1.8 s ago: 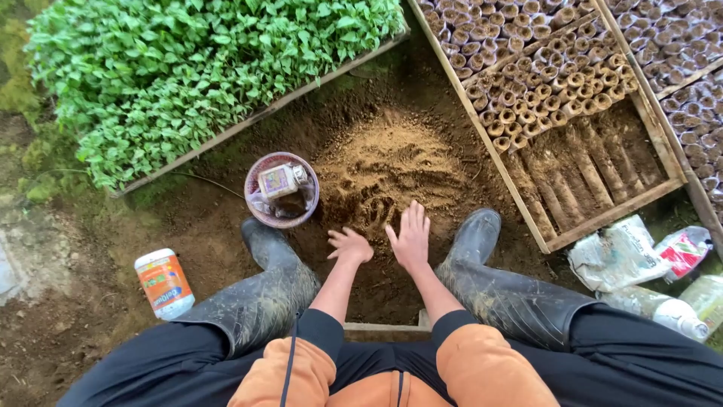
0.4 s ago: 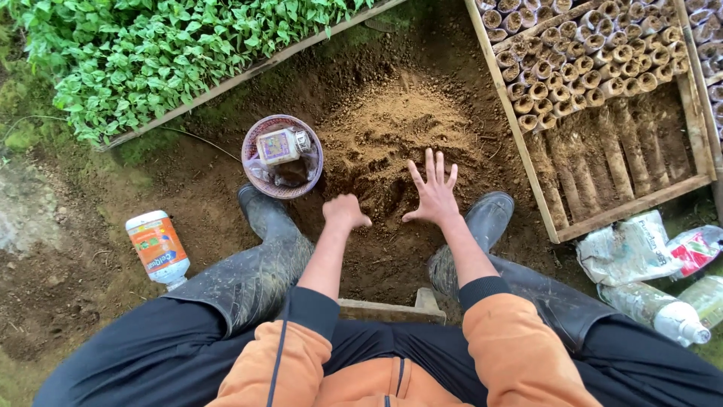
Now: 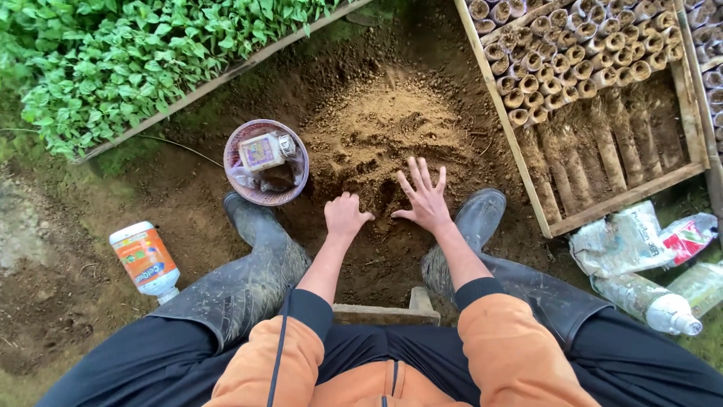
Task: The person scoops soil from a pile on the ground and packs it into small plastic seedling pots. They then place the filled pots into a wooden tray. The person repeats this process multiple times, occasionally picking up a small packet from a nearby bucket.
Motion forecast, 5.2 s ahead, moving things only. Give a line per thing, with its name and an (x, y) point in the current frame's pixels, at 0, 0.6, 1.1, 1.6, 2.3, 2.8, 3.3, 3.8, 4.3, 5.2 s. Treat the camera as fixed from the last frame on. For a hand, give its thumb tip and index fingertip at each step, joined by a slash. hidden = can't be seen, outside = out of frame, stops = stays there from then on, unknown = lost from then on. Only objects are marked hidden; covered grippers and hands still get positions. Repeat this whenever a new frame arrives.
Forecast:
small clear plastic seedling pot: hidden hidden hidden hidden hidden hidden hidden hidden (278, 191) (388, 160)
left hand: (369, 216)/(354, 205) (371, 207)/(361, 205) (365, 189)/(360, 191) (371, 188)/(361, 186) (347, 179)/(346, 174) (279, 186)/(276, 187) (268, 186)/(271, 188) (268, 189)/(264, 184) (266, 185)/(263, 185) (382, 166)/(375, 137)
right hand: (392, 215)/(396, 169) (401, 186)/(391, 153) (398, 201)/(394, 152) (396, 197)/(393, 156) (385, 187)/(390, 167) (386, 190)/(389, 169) (390, 189)/(393, 169) (389, 187)/(392, 166) (393, 191)/(397, 169) (393, 162)/(392, 157)

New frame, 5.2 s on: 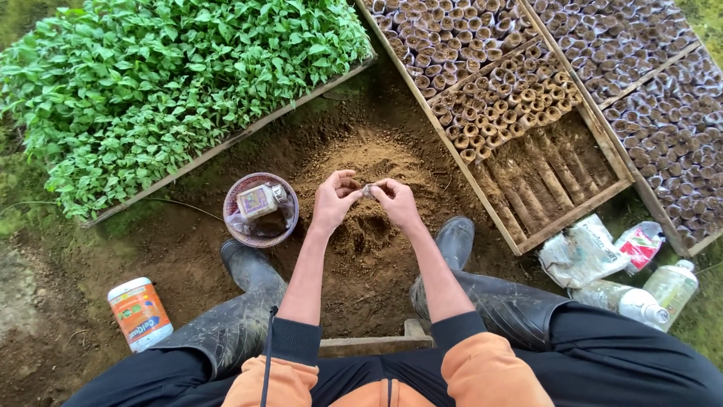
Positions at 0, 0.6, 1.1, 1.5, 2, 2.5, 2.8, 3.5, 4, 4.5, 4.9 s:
small clear plastic seedling pot: (367, 190) (366, 187) (366, 187) (368, 182) (367, 187) (373, 182) (370, 185) (369, 187) (368, 186) (374, 192) (376, 178)
left hand: (362, 195)/(354, 172) (359, 181)/(365, 188) (367, 182)/(364, 177) (357, 178)/(358, 177) (358, 186)/(358, 183) (351, 179)/(352, 171) (365, 183)/(355, 170) (362, 184)/(353, 165) (358, 182)/(354, 166) (358, 181)/(367, 171) (345, 176)/(357, 162)
right hand: (371, 191)/(370, 187) (373, 194)/(371, 189) (371, 190)/(372, 183) (371, 189)/(375, 184) (359, 202)/(368, 182) (382, 181)/(381, 180) (372, 184)/(373, 183) (374, 187)/(374, 185) (370, 186)/(370, 179) (362, 198)/(367, 189) (372, 184)/(368, 187)

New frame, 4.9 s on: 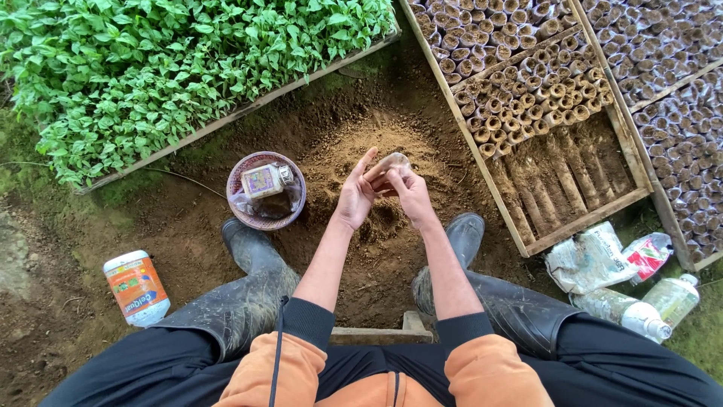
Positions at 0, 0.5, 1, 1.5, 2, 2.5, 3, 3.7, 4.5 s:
small clear plastic seedling pot: (392, 165) (393, 169) (389, 165) (384, 166) (389, 167) (375, 201) (361, 204) (370, 208) (363, 203)
left hand: (361, 161)/(373, 147) (354, 160)/(373, 146) (365, 160)/(370, 147) (376, 169)/(357, 148) (379, 172)/(358, 150) (384, 194)/(372, 155) (379, 220)/(370, 208) (387, 231)/(381, 208) (379, 231)/(371, 216)
right hand: (388, 172)/(383, 174) (382, 175)/(378, 177) (382, 172)/(375, 175) (386, 171)/(385, 168) (388, 170)/(387, 175) (373, 207)/(402, 178) (378, 209)/(380, 188) (380, 210)/(370, 195) (386, 208)/(379, 188)

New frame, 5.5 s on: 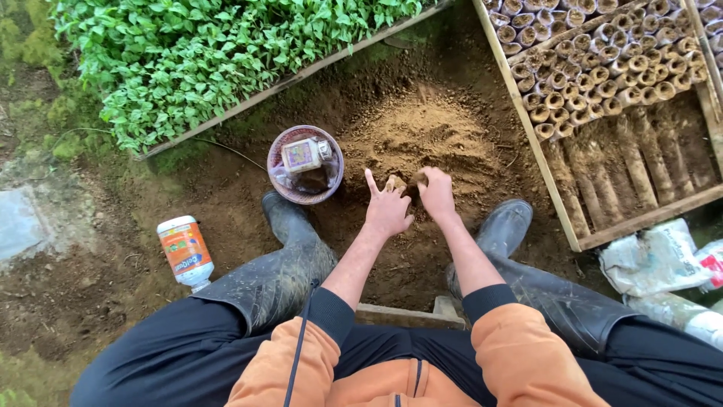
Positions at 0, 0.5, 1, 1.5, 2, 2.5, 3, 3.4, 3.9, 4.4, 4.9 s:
right hand: (418, 184)/(416, 177) (411, 196)/(395, 184) (405, 198)/(399, 175) (405, 197)/(391, 174) (415, 185)/(404, 162) (413, 193)/(411, 181) (407, 205)/(392, 188) (408, 196)/(396, 176) (399, 194)/(393, 182) (417, 195)/(413, 175) (412, 193)/(411, 186)

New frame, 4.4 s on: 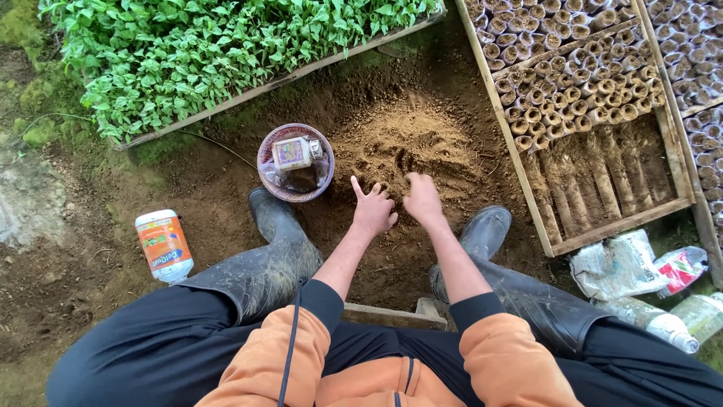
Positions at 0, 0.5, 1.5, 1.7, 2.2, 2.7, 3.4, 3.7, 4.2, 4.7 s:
small clear plastic seedling pot: (381, 190) (383, 191) (382, 197) (383, 198) (389, 190) (382, 178) (384, 178) (372, 175) (368, 174) (383, 173)
left hand: (393, 216)/(389, 206) (395, 217)/(391, 207) (393, 226)/(389, 212) (394, 232)/(389, 221) (385, 179)/(380, 186) (365, 164)/(388, 174) (368, 156)/(388, 176) (359, 155)/(374, 169) (360, 157)/(370, 169) (382, 147)/(391, 159)
right hand: (410, 198)/(407, 179) (405, 196)/(405, 188) (393, 199)/(390, 203) (392, 200)/(390, 204) (404, 198)/(404, 195) (388, 196)/(386, 189) (401, 191)/(391, 185) (412, 170)/(406, 154) (399, 189)/(394, 178) (377, 178)/(385, 154)

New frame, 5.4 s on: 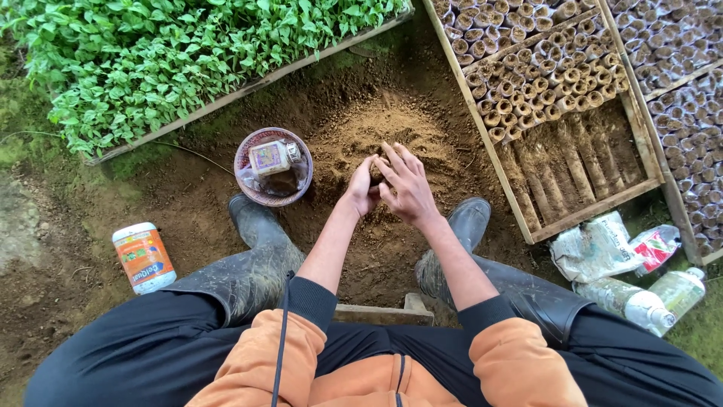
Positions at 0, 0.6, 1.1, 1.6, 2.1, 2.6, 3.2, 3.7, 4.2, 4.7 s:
left hand: (374, 151)/(386, 161) (370, 148)/(378, 160) (372, 150)/(376, 165) (375, 152)/(382, 166) (373, 156)/(372, 173) (375, 156)/(386, 168) (375, 158)/(381, 171) (373, 154)/(379, 169) (371, 152)/(379, 168) (370, 153)/(381, 163)
right hand: (381, 180)/(374, 158) (386, 175)/(380, 155) (383, 174)/(375, 158) (392, 170)/(368, 163) (409, 173)/(379, 156) (397, 177)/(367, 161) (404, 177)/(370, 161) (401, 177)/(366, 164) stops

